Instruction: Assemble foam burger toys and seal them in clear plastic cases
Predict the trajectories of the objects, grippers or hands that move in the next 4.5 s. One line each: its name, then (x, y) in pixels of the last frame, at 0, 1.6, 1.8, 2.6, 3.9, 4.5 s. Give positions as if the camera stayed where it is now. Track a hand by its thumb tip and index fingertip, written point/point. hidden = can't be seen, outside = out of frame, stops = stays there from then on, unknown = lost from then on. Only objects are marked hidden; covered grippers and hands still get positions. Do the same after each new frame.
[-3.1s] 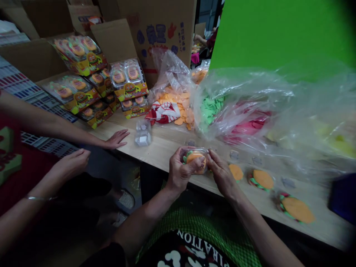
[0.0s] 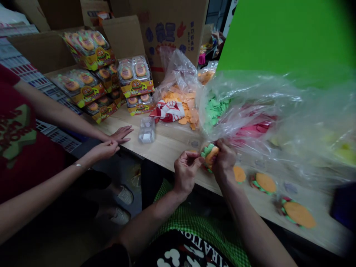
foam burger in clear case: (209, 154) (259, 170) (279, 180) (268, 176) (234, 163) (221, 158)
left hand: (205, 157)/(198, 156) (251, 167)/(241, 157) (271, 178)/(257, 163) (260, 169)/(250, 162) unknown
right hand: (217, 142)/(219, 148) outside outside outside (235, 172)/(250, 149) (223, 165)/(236, 143)

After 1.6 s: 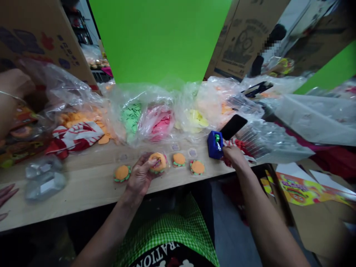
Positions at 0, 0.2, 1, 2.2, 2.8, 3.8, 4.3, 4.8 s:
foam burger in clear case: (157, 162) (167, 162) (163, 162) (139, 167) (130, 169) (96, 163) stops
foam burger in clear case: (122, 174) (122, 174) (122, 174) (122, 174) (122, 174) (124, 174) (117, 178) (123, 180)
left hand: (157, 160)/(152, 155) (168, 161)/(163, 154) (163, 158)/(159, 155) unknown
right hand: (225, 147)/(226, 148) (218, 148)/(220, 148) (219, 160)/(220, 162) (148, 171)/(153, 146) (140, 171)/(144, 146) (121, 154)/(119, 153) (131, 184)/(115, 182) (124, 171)/(133, 174)

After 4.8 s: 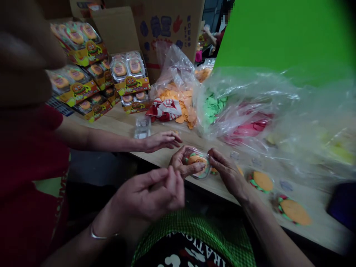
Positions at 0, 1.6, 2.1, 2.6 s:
foam burger in clear case: (196, 163) hidden (187, 153) (185, 156)
right hand: (207, 156)/(211, 164) (205, 166)/(206, 172) (206, 171)/(207, 176) (206, 172)/(205, 173)

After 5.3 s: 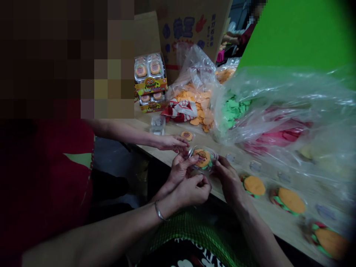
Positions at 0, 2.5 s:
foam burger in clear case: (202, 159) (196, 153)
right hand: (214, 161)/(210, 156) (208, 158)/(209, 167)

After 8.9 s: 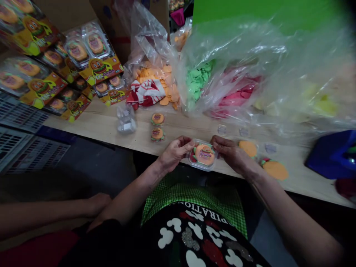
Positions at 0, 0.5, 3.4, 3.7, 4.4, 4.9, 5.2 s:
foam burger in clear case: (203, 154) (196, 137) (260, 137) (249, 138) (178, 130) stops
foam burger in clear case: (223, 144) (223, 144) (223, 144) (223, 144) (223, 144) (219, 146) (212, 142)
left hand: (198, 144)/(193, 144) (204, 135)/(194, 130) (238, 152)/(238, 146) (249, 154)/(236, 133) (180, 129)/(170, 129) (220, 150)/(216, 144) (212, 148)/(206, 137)
right hand: (210, 143)/(217, 150) (205, 136)/(208, 147) (260, 131)/(264, 129) (255, 128)/(253, 131) (225, 129)/(219, 121) (223, 121)/(226, 119) (228, 129)/(226, 119)

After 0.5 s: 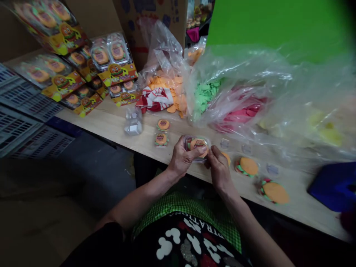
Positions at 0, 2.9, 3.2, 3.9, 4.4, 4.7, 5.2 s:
foam burger in clear case: (197, 148) (260, 156) (249, 156) (181, 139) stops
foam burger in clear case: (225, 159) (225, 159) (225, 159) (225, 159) (219, 160) (213, 155) (212, 168)
left hand: (206, 147)/(196, 140) (237, 168)/(237, 162) (248, 171)/(237, 149) (183, 138)/(173, 136) (220, 163)/(216, 157) (212, 160)/(207, 149) (218, 167)/(211, 156)
right hand: (207, 148)/(208, 159) (260, 151)/(265, 149) (256, 147)/(253, 149) (226, 143)/(221, 135) (225, 135)/(229, 134) (229, 144)/(228, 134) (227, 168)/(222, 166)

